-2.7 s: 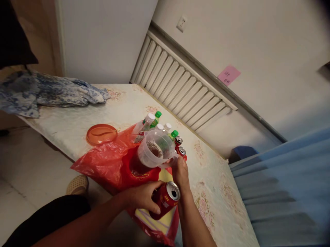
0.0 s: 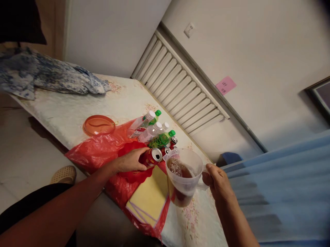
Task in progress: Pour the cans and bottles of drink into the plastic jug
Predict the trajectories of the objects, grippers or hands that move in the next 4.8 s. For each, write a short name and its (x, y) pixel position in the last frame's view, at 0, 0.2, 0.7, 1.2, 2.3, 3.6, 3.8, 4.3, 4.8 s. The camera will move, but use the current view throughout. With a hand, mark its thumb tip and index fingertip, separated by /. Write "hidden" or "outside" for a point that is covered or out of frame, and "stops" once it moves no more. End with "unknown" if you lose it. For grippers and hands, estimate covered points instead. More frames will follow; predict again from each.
right hand: (207, 163)/(211, 179) (205, 163)/(210, 178) (205, 162)/(209, 177) (204, 161)/(209, 177) (201, 160)/(207, 174) stops

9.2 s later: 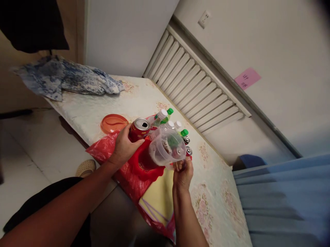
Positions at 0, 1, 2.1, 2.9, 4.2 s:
red drink can: (139, 130) (152, 183) (191, 217) (206, 202) (197, 165)
left hand: (143, 138)/(136, 123) (154, 198)/(149, 169) (172, 216)/(176, 197) (173, 187)/(175, 182) (171, 187)/(174, 182)
right hand: (187, 156)/(184, 166) (183, 189)/(184, 173) (194, 232)/(197, 206) (206, 207)/(210, 194) (194, 170)/(199, 164)

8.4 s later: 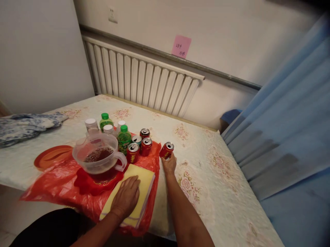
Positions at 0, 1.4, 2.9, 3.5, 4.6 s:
right hand: (163, 157)/(167, 153) (165, 168)/(169, 161) (165, 179)/(165, 170) (163, 157)/(171, 152) (161, 156)/(167, 152)

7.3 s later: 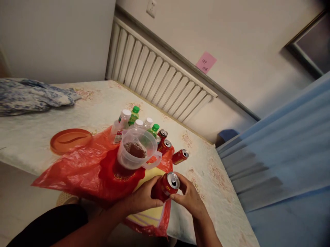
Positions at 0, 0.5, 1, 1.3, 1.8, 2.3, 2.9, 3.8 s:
clear plastic jug: (135, 152) (135, 152) (134, 152) (149, 147) (182, 152) (183, 171) (172, 178) (168, 177)
red drink can: (166, 187) (161, 196) (155, 198) (157, 197) (147, 172) (140, 160) stops
left hand: (162, 204)/(166, 179) (152, 216)/(161, 189) (146, 224)/(159, 189) (144, 225)/(157, 190) (141, 191)/(149, 168) (135, 173)/(140, 156) stops
right hand: (170, 198)/(170, 173) (166, 157)/(159, 156) (158, 150)/(159, 161) (173, 144)/(175, 156) (210, 143)/(215, 158) (209, 157)/(216, 173) (195, 159)/(204, 173) (188, 155)/(198, 168)

